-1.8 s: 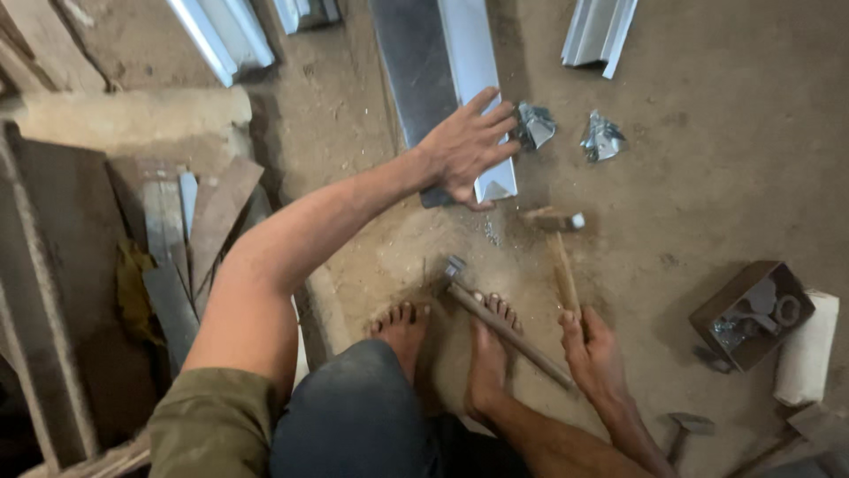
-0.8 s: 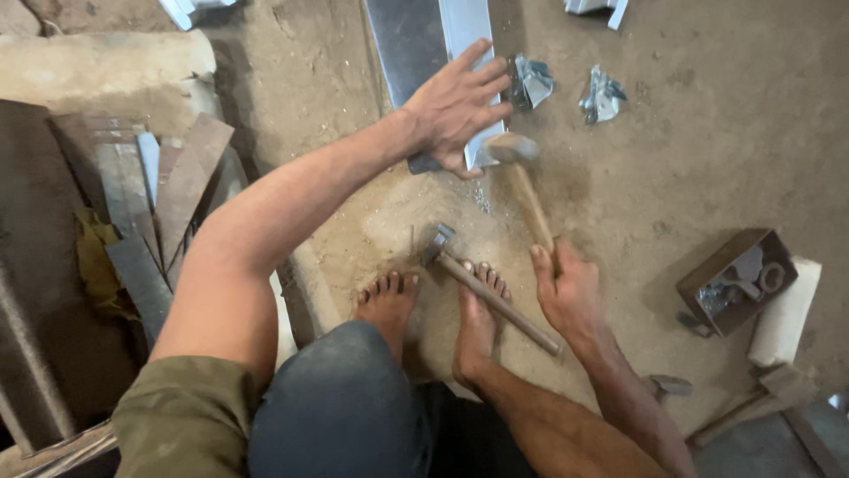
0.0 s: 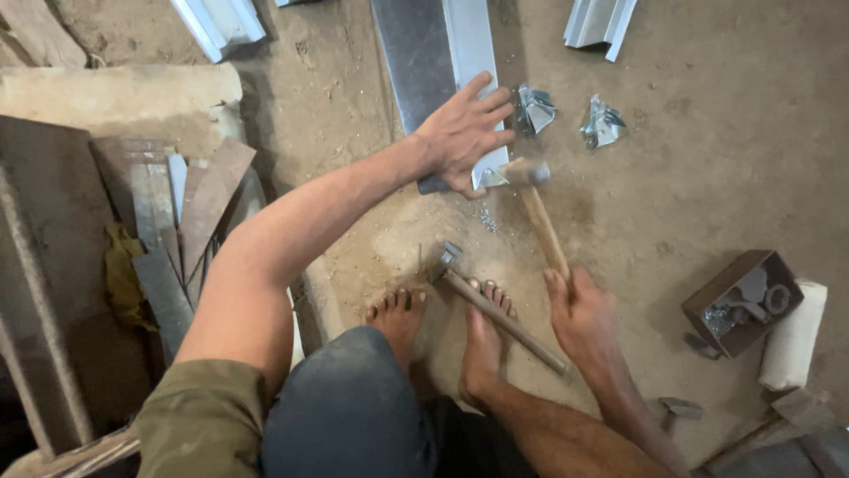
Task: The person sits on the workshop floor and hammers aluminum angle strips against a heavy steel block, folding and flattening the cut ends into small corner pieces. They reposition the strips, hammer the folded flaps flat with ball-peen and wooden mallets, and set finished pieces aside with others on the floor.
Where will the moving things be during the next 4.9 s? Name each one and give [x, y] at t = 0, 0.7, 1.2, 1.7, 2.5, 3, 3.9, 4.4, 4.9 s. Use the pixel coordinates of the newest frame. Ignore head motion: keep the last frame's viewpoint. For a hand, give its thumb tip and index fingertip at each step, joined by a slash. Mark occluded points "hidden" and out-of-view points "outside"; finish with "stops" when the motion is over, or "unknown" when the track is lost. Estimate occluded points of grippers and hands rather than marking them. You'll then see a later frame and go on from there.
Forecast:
hammer with light wooden handle: [541, 223] [527, 222] [598, 268] stops
steel hammer with dark handle: [491, 311] [491, 311] [473, 287] [524, 264] [529, 216] [516, 211] [479, 270] [479, 261] [478, 259]
folded aluminum strip: [472, 60] [469, 50] outside outside outside outside outside outside outside
left hand: [477, 195]/[497, 135] [473, 194]/[504, 134] [483, 145]/[514, 122] [463, 100]/[478, 64] [528, 67]/[464, 73] [529, 67]/[467, 66] [505, 95]/[489, 23] [409, 57]/[365, 24] outside
right hand: [550, 280]/[563, 290] [546, 288]/[551, 294] [495, 282]/[497, 257] [512, 265]/[526, 242] [541, 162]/[531, 170] [510, 165]/[514, 143] [468, 256]/[478, 226] stops

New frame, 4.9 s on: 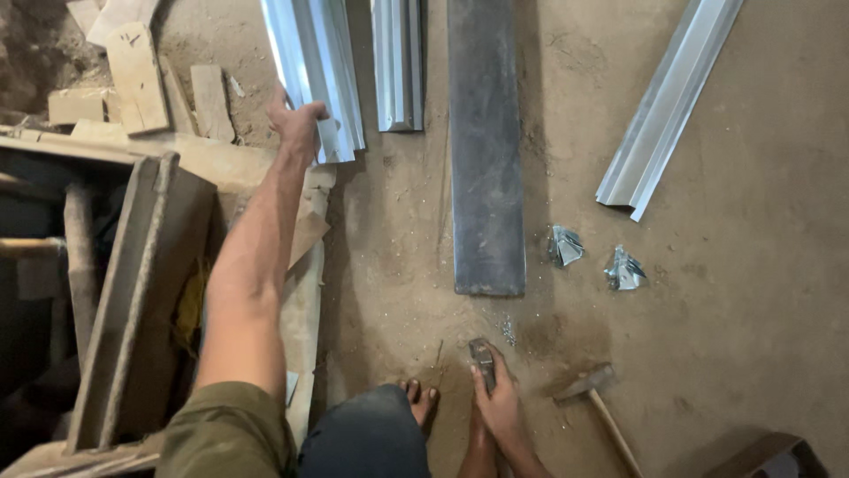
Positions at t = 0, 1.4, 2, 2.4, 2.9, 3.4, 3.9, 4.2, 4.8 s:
steel hammer with dark handle: [488, 378] [485, 402] stops
folded aluminum strip: [308, 69] [331, 64] stops
folded aluminum strip: [667, 106] [667, 106] [684, 98] [677, 134] [486, 139] [502, 150] [513, 173] [512, 162] [497, 145]
left hand: [325, 108]/[304, 78] [440, 149]/[430, 107] [490, 302]/[496, 287] [536, 334]/[586, 290] [472, 273]/[503, 237] [482, 280]/[513, 251] [475, 265]/[508, 236] [541, 234]/[535, 215] [497, 180]/[487, 182]
right hand: [476, 368]/[488, 343] [578, 295]/[616, 256] [628, 209]/[628, 169] [544, 325]/[558, 299] [561, 299]/[577, 287] [559, 283]/[568, 279] [551, 313]/[558, 309] [542, 299]/[556, 286] [469, 210]/[526, 175]

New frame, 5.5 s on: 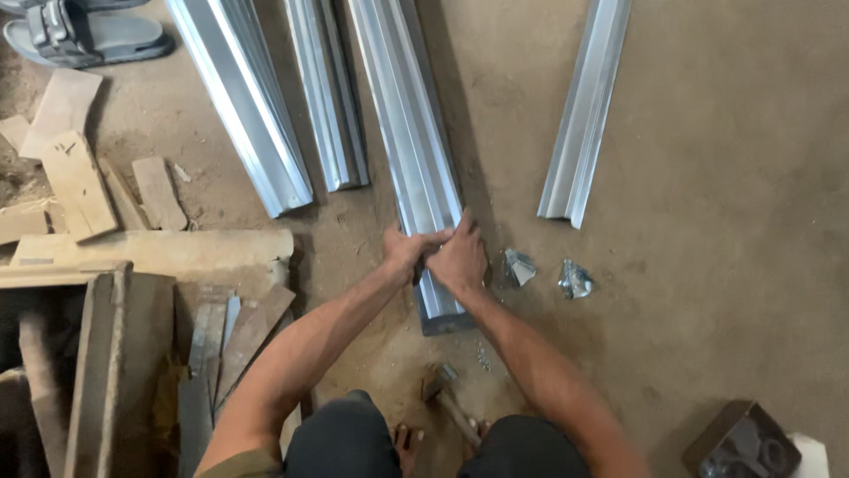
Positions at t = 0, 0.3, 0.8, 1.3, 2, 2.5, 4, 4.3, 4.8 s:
folded aluminum strip: [409, 146] [416, 156] [426, 198] [428, 212] [427, 208] [429, 197] [435, 229] stops
left hand: [446, 234]/[430, 221] [443, 233]/[425, 222] [448, 233]/[437, 225] [430, 227]/[432, 227] [443, 232]/[437, 218] [441, 170]/[378, 138] [452, 187]/[382, 147] [452, 185]/[381, 148] [449, 180]/[379, 144]
right hand: [428, 253]/[472, 208] [431, 245]/[472, 205] [434, 242]/[485, 200] [411, 241]/[458, 192] [483, 244]/[531, 187] [560, 295]/[550, 286] [421, 255]/[474, 201] [434, 269]/[473, 207] [561, 278]/[562, 247]

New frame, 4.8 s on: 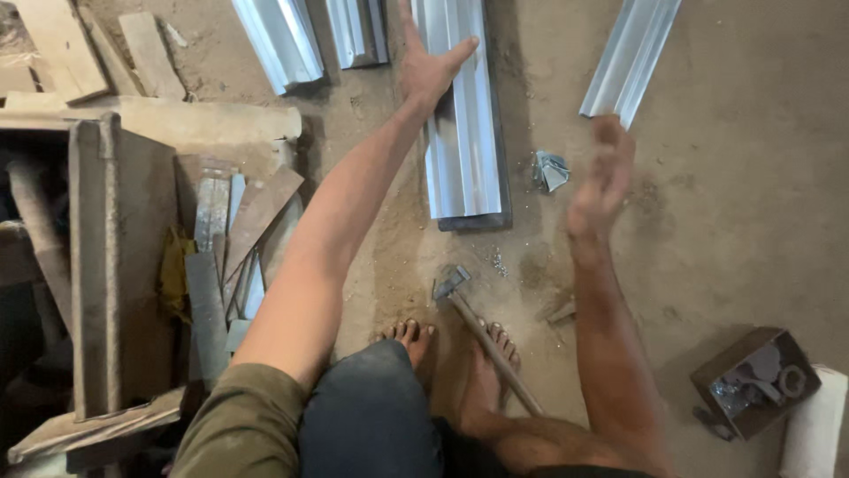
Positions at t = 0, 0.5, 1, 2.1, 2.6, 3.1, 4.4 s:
folded aluminum strip: [458, 104] [444, 78] hidden [458, 94] [451, 73] [464, 146] [448, 149]
small triangular metal corner piece: hidden hidden hidden [559, 202] [541, 263] [513, 270] [493, 269]
left hand: [482, 34]/outside outside unknown
right hand: [602, 160]/[608, 126] [590, 269]/[589, 264] [601, 249]/[604, 243] [550, 202]/[558, 199] [550, 263]/[555, 248] [508, 273]/[526, 245] [474, 260]/[508, 232]

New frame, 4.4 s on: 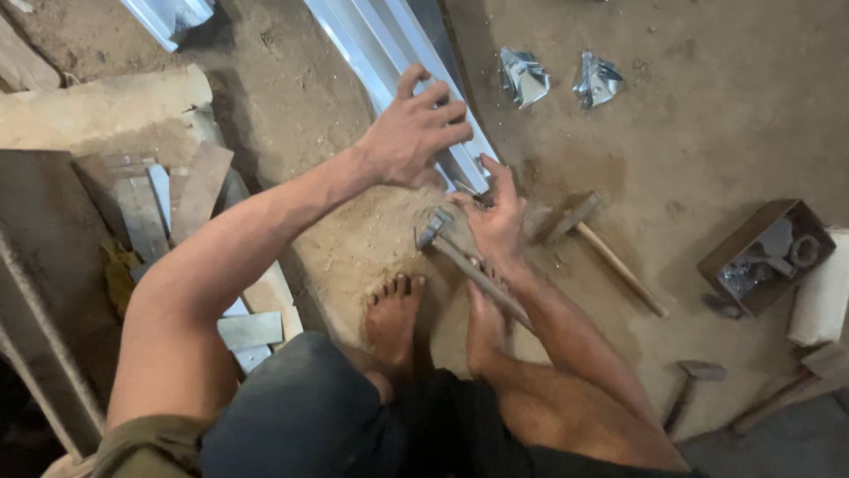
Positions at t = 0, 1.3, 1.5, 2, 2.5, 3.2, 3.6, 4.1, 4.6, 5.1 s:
hammer with light wooden handle: [608, 252] [608, 252] [608, 252] [608, 252] [608, 252] [608, 252] [608, 252] [608, 252] [594, 245] [502, 202]
steel hammer with dark handle: [471, 271] [512, 208] [508, 199] [503, 242] [480, 269] stops
folded aluminum strip: [391, 66] [396, 43] [393, 41] [386, 63] [401, 109] [403, 115] [391, 115] [400, 113] [406, 110] [402, 103]
small triangular metal corner piece: [475, 198] hidden hidden hidden [433, 196] [427, 177] [415, 180] [423, 173] stops
left hand: [441, 189]/[460, 139] [443, 161]/[438, 112] [447, 152]/[437, 108] [444, 170]/[433, 133] [439, 211]/[426, 161] [440, 188]/[421, 115] [431, 192]/[411, 114] [437, 185]/[417, 110] stops
right hand: [452, 193]/[484, 152] [520, 185]/[525, 181] [503, 163]/[525, 166] [508, 248]/[503, 226] [437, 186]/[437, 182] [491, 184]/[482, 177] [485, 179]/[482, 172] [533, 183]/[544, 165] [593, 276]/[610, 258] [515, 235]/[528, 232]

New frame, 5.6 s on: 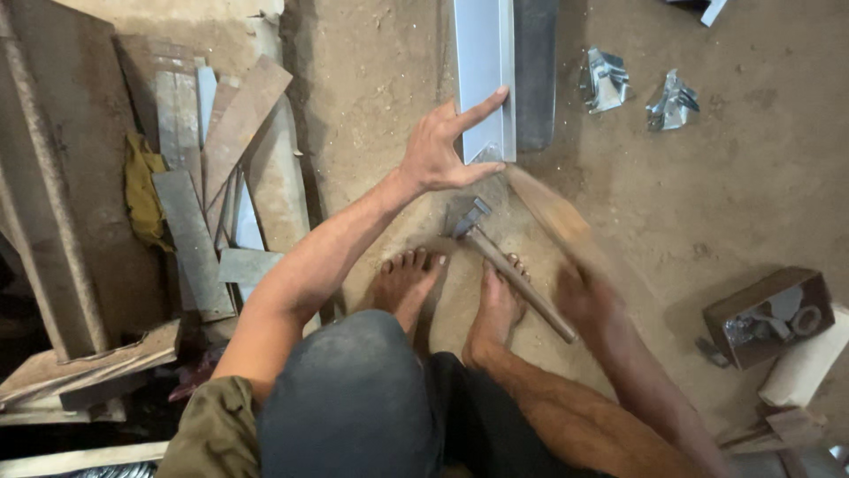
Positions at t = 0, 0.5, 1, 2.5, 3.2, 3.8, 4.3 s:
hammer with light wooden handle: [564, 232] [716, 290] [566, 257] [604, 293] stops
folded aluminum strip: [486, 74] [485, 58] [484, 56] [530, 66] [556, 73] [526, 67] [522, 76]
left hand: [493, 169]/[504, 90] [496, 162]/[506, 83] [498, 162]/[510, 77] [498, 90]/[533, 29] [596, 30]/[576, 32] [492, 177]/[543, 90] [506, 156]/[543, 91]
right hand: [556, 242]/[571, 241] [607, 266]/[627, 251] [560, 282]/[571, 273] [534, 151]/[553, 131] [560, 92]/[566, 74] [525, 143]/[519, 135] [523, 133]/[519, 134]

